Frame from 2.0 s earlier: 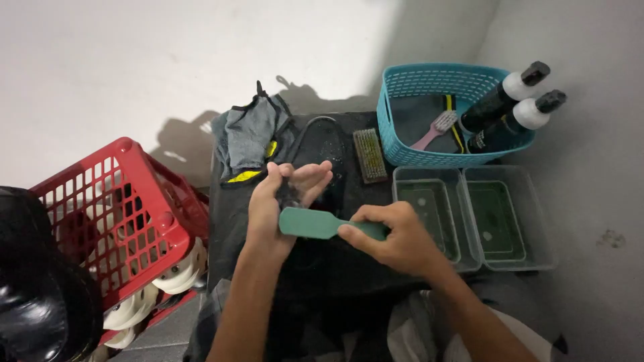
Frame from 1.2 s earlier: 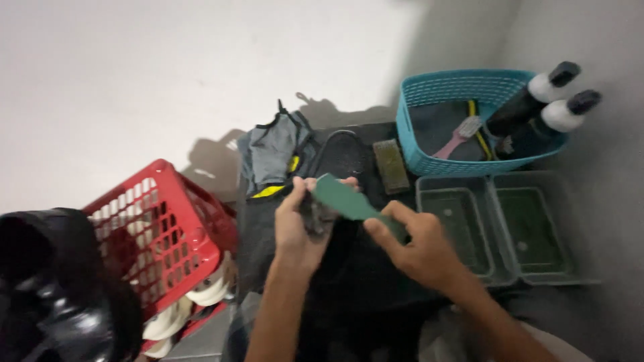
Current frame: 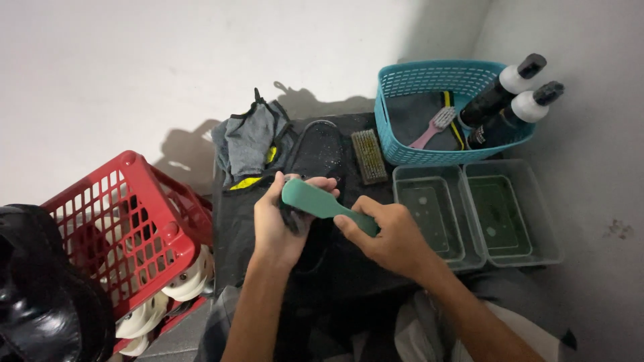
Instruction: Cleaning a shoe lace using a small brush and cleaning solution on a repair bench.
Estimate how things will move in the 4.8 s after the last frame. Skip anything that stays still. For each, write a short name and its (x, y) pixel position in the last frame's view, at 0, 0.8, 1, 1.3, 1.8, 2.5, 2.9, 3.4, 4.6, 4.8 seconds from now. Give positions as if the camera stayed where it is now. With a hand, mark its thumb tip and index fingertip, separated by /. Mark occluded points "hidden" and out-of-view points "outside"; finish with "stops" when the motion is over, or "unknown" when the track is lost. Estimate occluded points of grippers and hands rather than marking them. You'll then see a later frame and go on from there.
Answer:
left hand: (274, 165)/(310, 177) (282, 173)/(302, 188) (280, 175)/(300, 190) (279, 175)/(308, 183) (279, 173)/(303, 185) (280, 174)/(302, 184) (282, 170)/(302, 181) (276, 170)/(309, 178) (283, 170)/(310, 171) (287, 168)/(310, 171)

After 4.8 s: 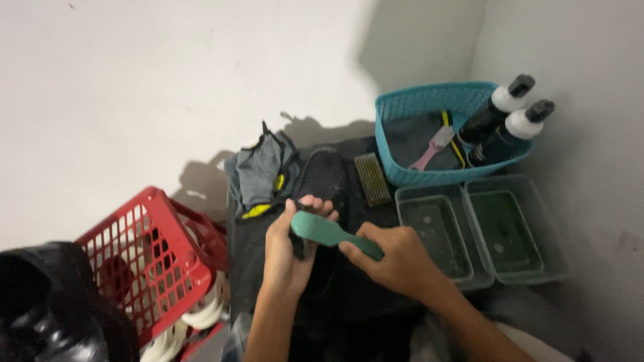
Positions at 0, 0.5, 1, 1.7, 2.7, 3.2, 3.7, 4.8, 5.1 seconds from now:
green long-handled scrub brush: (337, 234) (336, 235) (337, 234) (334, 242) (333, 247) (334, 248) (336, 245) (341, 246) (344, 246)
bundled dark shoelace: (299, 241) (298, 245) (299, 244) (299, 250) (296, 252) (296, 256) (298, 253) (305, 261) (307, 256)
left hand: (290, 200)/(312, 202) (285, 201)/(313, 204) (286, 199)/(313, 204) (284, 200)/(307, 210) (284, 203)/(300, 220) (284, 206)/(293, 227) (285, 207)/(296, 226) (284, 214)/(300, 226) (283, 207)/(307, 226)
right hand: (345, 248)/(361, 250) (344, 245)/(357, 253) (345, 245)/(354, 249) (340, 248)/(359, 259) (339, 256)/(359, 262) (346, 253)/(365, 263) (347, 257)/(368, 259) (353, 252)/(373, 264) (357, 253)/(379, 266)

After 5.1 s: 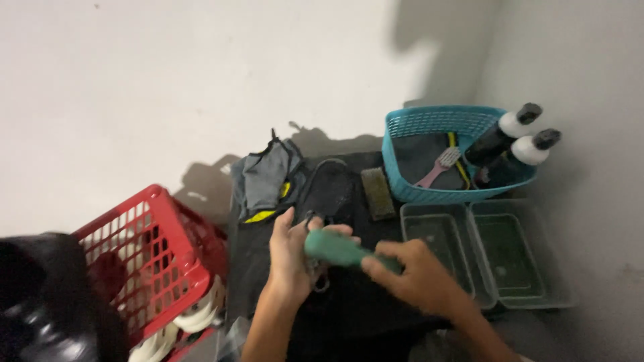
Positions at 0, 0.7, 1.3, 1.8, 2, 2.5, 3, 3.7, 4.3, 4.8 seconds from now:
green long-handled scrub brush: (352, 253) (354, 268) (355, 276) (367, 213) (365, 214) (366, 217) (381, 207) (364, 223) stops
bundled dark shoelace: (314, 261) (316, 244) (315, 246) (326, 225) (328, 218) (323, 215) (332, 219) (330, 224) stops
left hand: (294, 210)/(316, 231) (290, 206)/(325, 231) (282, 207)/(318, 229) (318, 225)/(341, 231) (333, 216)/(341, 234) (329, 216)/(337, 229) (333, 223)/(345, 239) (336, 218)/(345, 235) (335, 217)/(342, 234) (330, 221)/(344, 231)
right hand: (365, 261)/(385, 276) (366, 273)/(396, 283) (368, 277)/(397, 285) (373, 233)/(385, 254) (373, 231)/(386, 250) (374, 230)/(380, 248) (386, 224)/(403, 246) (373, 238)/(388, 255) (369, 239)/(388, 257) (367, 235)/(383, 254)

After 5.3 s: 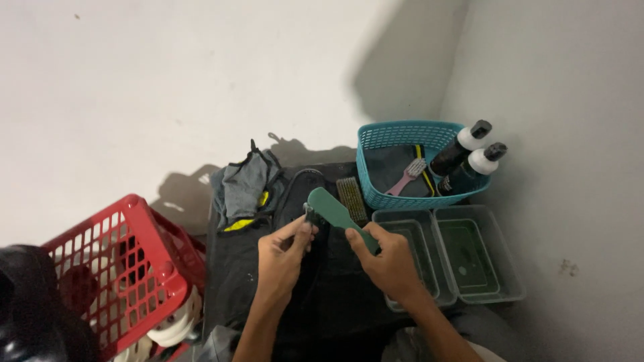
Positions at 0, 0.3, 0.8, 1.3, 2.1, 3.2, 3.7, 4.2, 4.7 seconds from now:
green long-handled scrub brush: (343, 218) (341, 220) (344, 219) (363, 203) (338, 222) (345, 222) (336, 229) (321, 247) (328, 236)
bundled dark shoelace: (309, 215) (308, 218) (309, 216) (316, 216) (311, 224) (295, 229) (291, 237) (276, 231) (289, 240)
left hand: (307, 223)/(313, 213) (313, 224)/(320, 222) (313, 224)/(320, 214) (313, 228)/(320, 222) (311, 224)/(317, 221) (284, 224)/(292, 232) (294, 220)/(295, 222) (274, 215)/(292, 207) (270, 209)/(302, 213)
right hand: (350, 232)/(361, 250) (349, 235)/(361, 252) (352, 232)/(362, 251) (368, 217)/(379, 239) (346, 229)/(356, 250) (353, 232)/(367, 257) (342, 237)/(359, 260) (327, 255)/(347, 272) (338, 245)/(359, 264)

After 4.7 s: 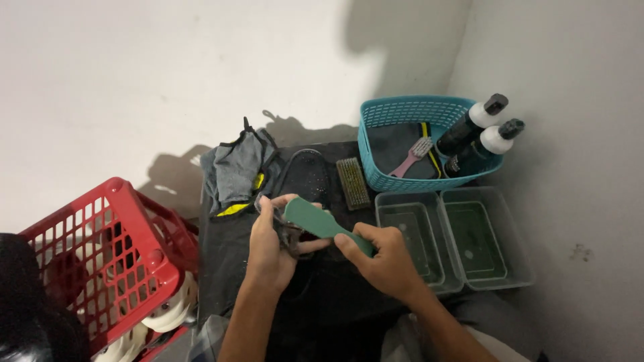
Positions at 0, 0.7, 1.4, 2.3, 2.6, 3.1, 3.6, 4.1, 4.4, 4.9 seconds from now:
green long-handled scrub brush: (328, 225) (321, 234) (317, 242) (315, 258) (312, 256) (317, 250) (329, 237) (324, 257) (321, 248) (326, 253)
bundled dark shoelace: (285, 229) (275, 225) (269, 225) (271, 225) (268, 224) (271, 225) (273, 234) (269, 229) stops
left hand: (263, 195)/(299, 200) (277, 195)/(298, 206) (271, 197)/(310, 198) (271, 198)/(308, 198) (272, 198)/(309, 199) (275, 199)/(315, 200) (270, 196)/(310, 196) (267, 198)/(306, 197) (263, 197)/(300, 196) (261, 199)/(297, 196)
right hand: (340, 235)/(363, 255) (328, 244)/(352, 258) (328, 252)/(352, 266) (324, 262)/(353, 274) (320, 262)/(350, 275) (327, 260)/(352, 271) (337, 250)/(361, 264) (334, 253)/(366, 275) (329, 248)/(354, 271) (335, 250)/(370, 272)

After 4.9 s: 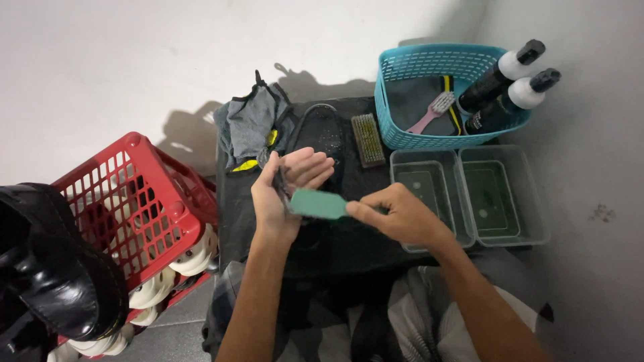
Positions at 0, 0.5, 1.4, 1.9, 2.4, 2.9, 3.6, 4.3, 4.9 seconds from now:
green long-handled scrub brush: (339, 206) (341, 212) (358, 162) (358, 160) (362, 163) (362, 157) (357, 165) (364, 160) (378, 147)
bundled dark shoelace: (280, 185) (282, 180) (319, 163) (325, 166) (324, 169) (324, 164) (317, 170) (325, 166) (331, 155)
left hand: (275, 153)/(311, 151) (275, 150)/(311, 154) (318, 166)/(332, 182) (321, 170)/(326, 157) (322, 167)/(325, 159) (327, 168)/(327, 155) (316, 159)/(324, 163) (328, 166)/(328, 161) (326, 167)/(328, 163)
right hand: (348, 203)/(382, 225) (348, 206)/(386, 227) (370, 174)/(371, 199) (371, 166)/(389, 200) (376, 166)/(383, 194) (366, 169)/(374, 179) (364, 174)/(364, 191) (379, 167)/(378, 184) (391, 159)/(386, 179)

